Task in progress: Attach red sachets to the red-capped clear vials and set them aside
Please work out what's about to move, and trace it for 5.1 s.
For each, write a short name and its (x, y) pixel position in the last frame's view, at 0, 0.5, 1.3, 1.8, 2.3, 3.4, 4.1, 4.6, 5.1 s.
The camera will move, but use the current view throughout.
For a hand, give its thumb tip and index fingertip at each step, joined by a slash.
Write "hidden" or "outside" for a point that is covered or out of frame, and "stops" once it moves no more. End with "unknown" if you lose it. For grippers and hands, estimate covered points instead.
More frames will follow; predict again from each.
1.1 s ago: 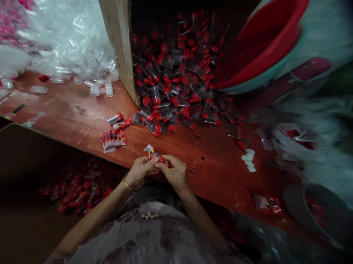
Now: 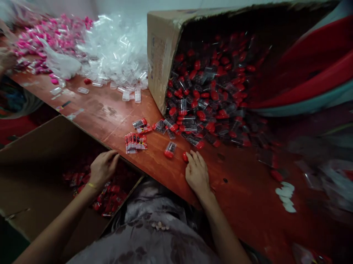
red-capped clear vial: (186, 157) (189, 158) (197, 158) (193, 158) (185, 179) (184, 171) (172, 167) (167, 164) hidden
red printed sachet: (143, 142) (146, 142) (173, 160) (168, 155) (172, 157) (173, 158) (165, 156) (160, 158) hidden
left hand: (118, 156)/(119, 153) (145, 143)/(148, 143) (177, 164)/(173, 163) (170, 154)/(167, 157) (173, 156)/(170, 160) (181, 166)/(177, 161) (174, 164)/(176, 167) (168, 164)/(169, 165) unknown
right hand: (191, 165)/(186, 153) (190, 164)/(189, 154) (176, 164)/(172, 171) (194, 162)/(195, 154) (183, 185)/(182, 172) (176, 174)/(177, 164) (171, 172)/(175, 173) (165, 170)/(168, 171) (188, 158)/(184, 148)

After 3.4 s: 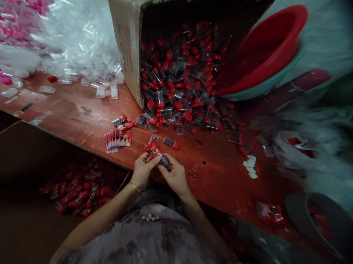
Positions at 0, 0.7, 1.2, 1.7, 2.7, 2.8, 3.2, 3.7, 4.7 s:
red-capped clear vial: (163, 161) (151, 159) (145, 157) hidden hidden hidden hidden hidden hidden
red printed sachet: (153, 150) (145, 150) (140, 152) hidden hidden hidden hidden hidden hidden
red-capped clear vial: (170, 142) (170, 142) (170, 142) (167, 143) (176, 151) (176, 151) (176, 151) (176, 151) (176, 157)
red printed sachet: hidden hidden hidden hidden (154, 141) (156, 144) (157, 143) (164, 146) (156, 150)
left hand: (160, 157)/(157, 152) (153, 156)/(157, 158) (147, 157)/(150, 157) unknown
right hand: (158, 165)/(158, 156) (152, 164)/(157, 164) (146, 163)/(150, 164) (169, 148)/(165, 140) (153, 147)/(149, 151) (156, 146)/(153, 155) (160, 147)/(157, 156) (164, 145)/(161, 154) (173, 161)/(172, 155)

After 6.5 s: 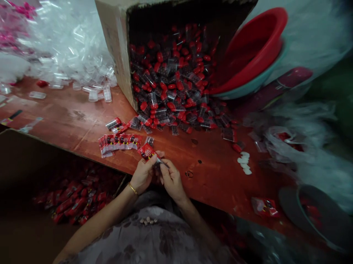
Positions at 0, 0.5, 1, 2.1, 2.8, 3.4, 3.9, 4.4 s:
red-capped clear vial: (157, 159) (140, 163) hidden hidden hidden hidden hidden hidden
red printed sachet: (147, 152) (135, 158) hidden hidden hidden hidden hidden hidden
red-capped clear vial: (149, 142) (149, 142) (156, 149) (161, 149) (160, 153) (164, 159) (163, 172) (160, 169)
red printed sachet: (135, 142) (135, 142) (135, 142) (146, 151) (142, 151) (145, 152) (150, 156) (149, 155)
left hand: (159, 156)/(162, 154) (144, 160)/(151, 160) (80, 172)/(74, 164) (150, 154)/(150, 154) (143, 149)/(142, 152) (145, 150)/(146, 153) (151, 155)/(151, 156) (153, 157)/(153, 155)
right hand: (161, 165)/(155, 163) (144, 169)/(146, 169) (153, 154)/(152, 149) (152, 153)/(151, 162) (168, 153)/(156, 146) (169, 165)/(165, 159) (166, 171)/(161, 172) (164, 170)/(159, 170)

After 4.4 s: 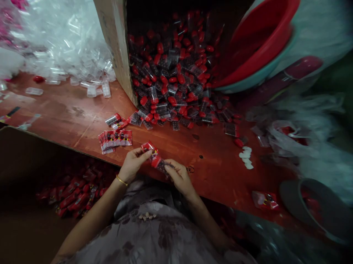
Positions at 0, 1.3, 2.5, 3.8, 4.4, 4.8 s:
red-capped clear vial: (161, 165) (163, 159) (158, 159) (179, 149) (179, 153) (173, 156)
red printed sachet: (150, 151) (153, 146) (152, 145) (162, 157) (163, 156) (155, 151)
left hand: (154, 153)/(153, 151) (160, 157)/(162, 160) (157, 150)/(161, 151) (164, 152)/(159, 160) (164, 152)/(161, 154) (159, 150)/(158, 152)
right hand: (165, 166)/(160, 166) (164, 162)/(159, 160) (157, 164)/(154, 165) (175, 153)/(175, 151) (168, 153)/(173, 152) (174, 151)/(169, 151)

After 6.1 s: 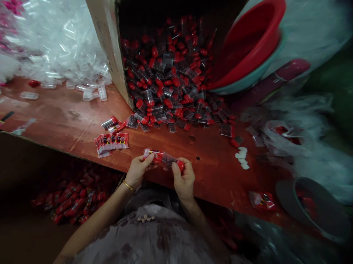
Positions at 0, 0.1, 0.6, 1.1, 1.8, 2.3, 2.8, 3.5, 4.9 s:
red-capped clear vial: (173, 163) (173, 162) (170, 164) (165, 164) (174, 154) (174, 150) (177, 167) (167, 168) (158, 158)
red printed sachet: (154, 155) (153, 155) (150, 156) (146, 160) (154, 154) (159, 155) (158, 153) (156, 154) (151, 154)
left hand: (155, 154)/(157, 158) (156, 155)/(157, 157) (156, 157)/(155, 158) (157, 159)/(156, 155) (166, 163)/(164, 162) (159, 153)/(158, 154) (156, 150)/(158, 154) (156, 152)/(155, 153) (160, 159)/(159, 157)
right hand: (174, 163)/(175, 162) (173, 163)/(175, 161) (171, 163)/(171, 163) (166, 164)/(166, 163) (166, 159)/(170, 154) (169, 152)/(171, 151) (173, 169)/(172, 166) (166, 167)/(164, 172) (162, 161)/(161, 157)

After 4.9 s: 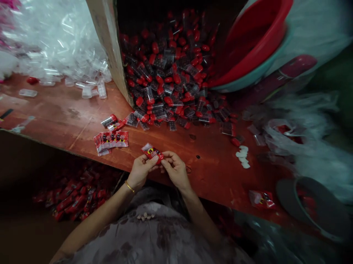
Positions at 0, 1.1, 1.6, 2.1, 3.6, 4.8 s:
red-capped clear vial: (158, 156) (81, 189) hidden hidden hidden hidden
red printed sachet: (151, 153) (80, 189) hidden hidden hidden hidden
red-capped clear vial: (109, 120) (109, 120) (110, 118) (155, 142) (166, 151) (169, 156)
red printed sachet: (116, 126) (116, 126) (116, 126) (116, 126) (146, 157) (143, 150)
left hand: (160, 157)/(159, 156) (88, 191)/(86, 186) (110, 123)/(106, 120) (149, 145)/(149, 143) (149, 160)/(148, 159) (144, 149)/(144, 154)
right hand: (162, 160)/(161, 156) (166, 131)/(169, 120) (172, 147)/(172, 138) (155, 150)/(160, 135) (150, 159)/(147, 165) (170, 160)/(169, 157)

